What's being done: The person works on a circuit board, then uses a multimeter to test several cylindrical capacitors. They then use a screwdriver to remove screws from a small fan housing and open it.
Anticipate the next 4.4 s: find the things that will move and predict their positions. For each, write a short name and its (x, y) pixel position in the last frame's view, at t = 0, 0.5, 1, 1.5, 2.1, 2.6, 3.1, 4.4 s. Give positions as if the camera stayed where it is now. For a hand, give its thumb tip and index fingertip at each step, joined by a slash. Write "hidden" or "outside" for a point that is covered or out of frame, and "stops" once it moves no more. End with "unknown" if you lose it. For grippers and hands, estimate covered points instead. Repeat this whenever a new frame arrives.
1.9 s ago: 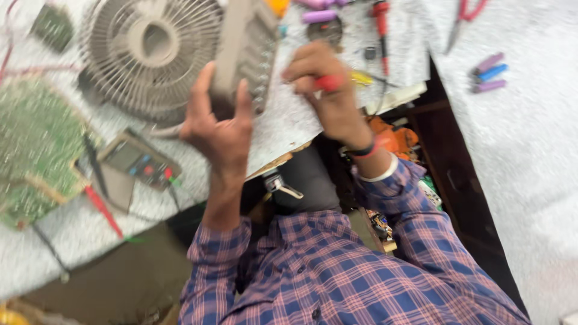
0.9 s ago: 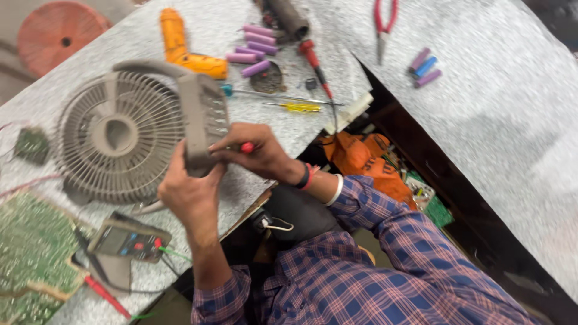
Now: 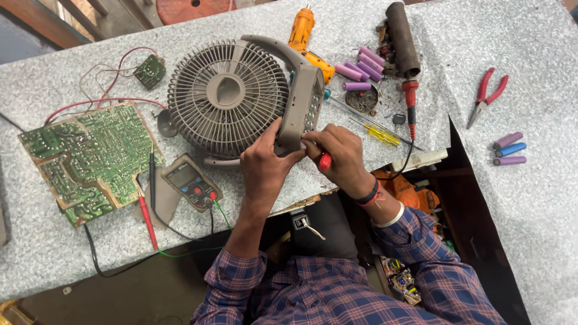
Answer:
small grey desk fan: (244, 97) (244, 97) (248, 105) (249, 113) (250, 113) (250, 116) (248, 120) (248, 121)
red-handled screwdriver: (325, 160) (324, 162) (339, 159) (339, 156) (331, 154) (344, 157) (338, 151) (358, 123)
right hand: (306, 141)/(306, 137) (305, 141)/(307, 138) (308, 140)/(310, 129) (308, 138)/(311, 133) (311, 140)/(314, 135) (311, 138)/(315, 130) (309, 137)/(315, 135) (341, 119)/(356, 123)

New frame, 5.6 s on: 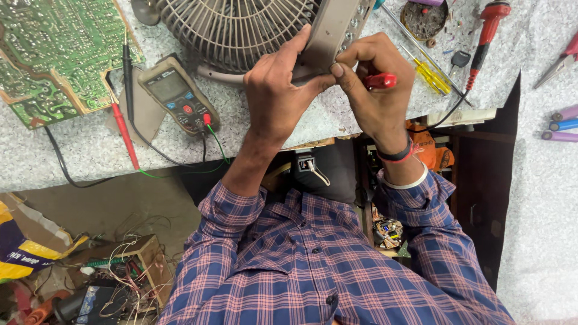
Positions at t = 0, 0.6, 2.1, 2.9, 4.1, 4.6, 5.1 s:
small grey desk fan: (260, 23) (258, 19) (263, 20) outside outside outside outside
red-handled screwdriver: (377, 81) (364, 103) (395, 69) (380, 70) (371, 65) (366, 66) (363, 67)
left hand: (338, 78)/(307, 26) (333, 77)/(307, 29) (337, 69)/(299, 24) (341, 63)/(310, 29) (335, 59)/(307, 29) (331, 61)/(305, 31) (329, 61)/(302, 28)
right hand: (336, 66)/(346, 62) (331, 73)/(341, 54) (387, 63)/(398, 68) (371, 66)/(371, 71) (371, 61)/(375, 62) (377, 50)/(364, 65) (357, 59)/(358, 64)

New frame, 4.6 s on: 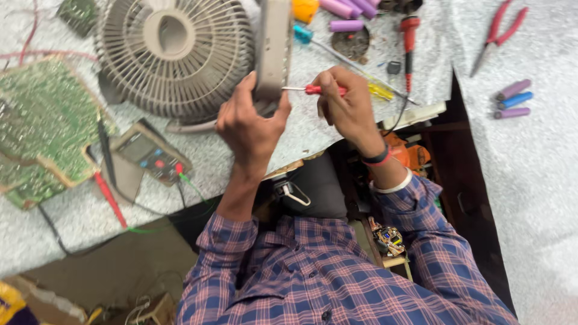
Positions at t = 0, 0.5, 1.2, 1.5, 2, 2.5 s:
right hand: (322, 75)/(315, 90) (307, 86)/(310, 90) (312, 92)/(317, 88) (311, 86)/(317, 86) (323, 76)/(321, 87) (320, 89)/(325, 78)

